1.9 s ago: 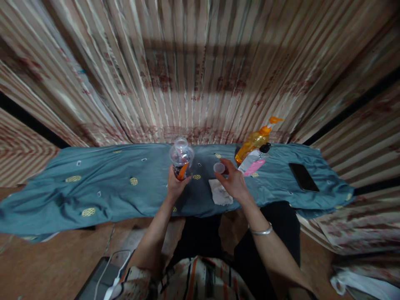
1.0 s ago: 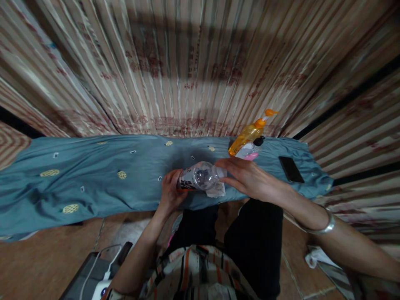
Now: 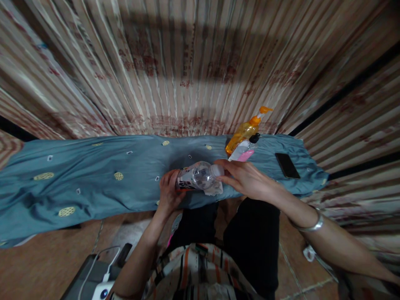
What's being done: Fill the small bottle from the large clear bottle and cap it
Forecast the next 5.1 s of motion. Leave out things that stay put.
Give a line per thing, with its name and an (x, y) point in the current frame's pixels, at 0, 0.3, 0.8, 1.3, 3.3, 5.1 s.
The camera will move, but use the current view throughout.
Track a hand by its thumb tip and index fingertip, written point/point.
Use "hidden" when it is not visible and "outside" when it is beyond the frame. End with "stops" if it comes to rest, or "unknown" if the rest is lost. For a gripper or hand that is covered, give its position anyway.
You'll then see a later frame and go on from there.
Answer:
large clear plastic bottle: (194, 177) (194, 175) (191, 171) (196, 169) (183, 169) (178, 161)
white bottle cap: (217, 171) (217, 169) (211, 161) (205, 147) (174, 135) (172, 132)
white tissue: (214, 189) (214, 189) (212, 178) hidden (202, 180) (195, 180)
left hand: (186, 188)/(179, 171) (185, 188)/(178, 171) (185, 186)/(176, 168) (199, 189)/(186, 170) (198, 192)/(182, 172) (189, 180)/(169, 164)
right hand: (217, 179)/(214, 168) (216, 173)/(215, 166) (201, 184)/(204, 175) unknown

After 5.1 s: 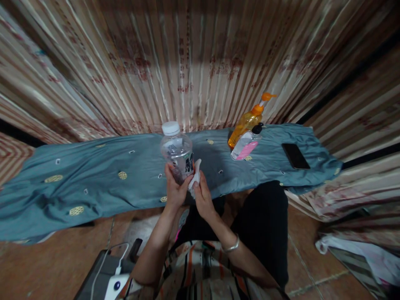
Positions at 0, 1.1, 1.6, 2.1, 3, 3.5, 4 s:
large clear plastic bottle: (179, 157) (181, 160) (194, 171) (189, 167) (185, 176) (161, 165) (149, 158)
white bottle cap: (171, 128) (171, 130) (182, 129) (182, 135) (166, 141) (138, 139) (134, 139)
white tissue: (196, 176) (195, 171) (197, 169) (200, 168) (199, 170) (190, 194) (199, 181)
left hand: (191, 176)/(170, 161) (192, 181)/(172, 163) (193, 187)/(187, 171) (194, 187)/(179, 169) (195, 193)/(183, 174) (184, 181)/(160, 168) (169, 171)/(144, 161)
right hand: (194, 183)/(195, 170) (191, 180)/(196, 161) unknown

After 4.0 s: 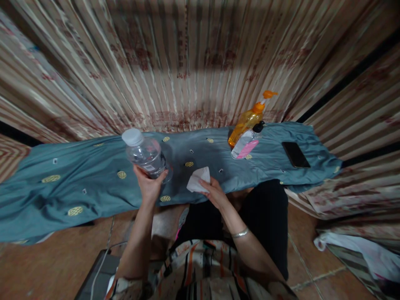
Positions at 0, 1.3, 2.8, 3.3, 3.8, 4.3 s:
white bottle cap: (132, 137) (136, 143) (139, 143) (141, 144) stops
white tissue: (199, 180) (194, 167) (191, 155) (201, 185) (205, 142) (196, 184)
right hand: (198, 176)/(196, 174) (183, 183)/(182, 173) (188, 167)/(188, 159) (190, 199)/(189, 189) (198, 151)/(199, 144) (184, 199)/(183, 189)

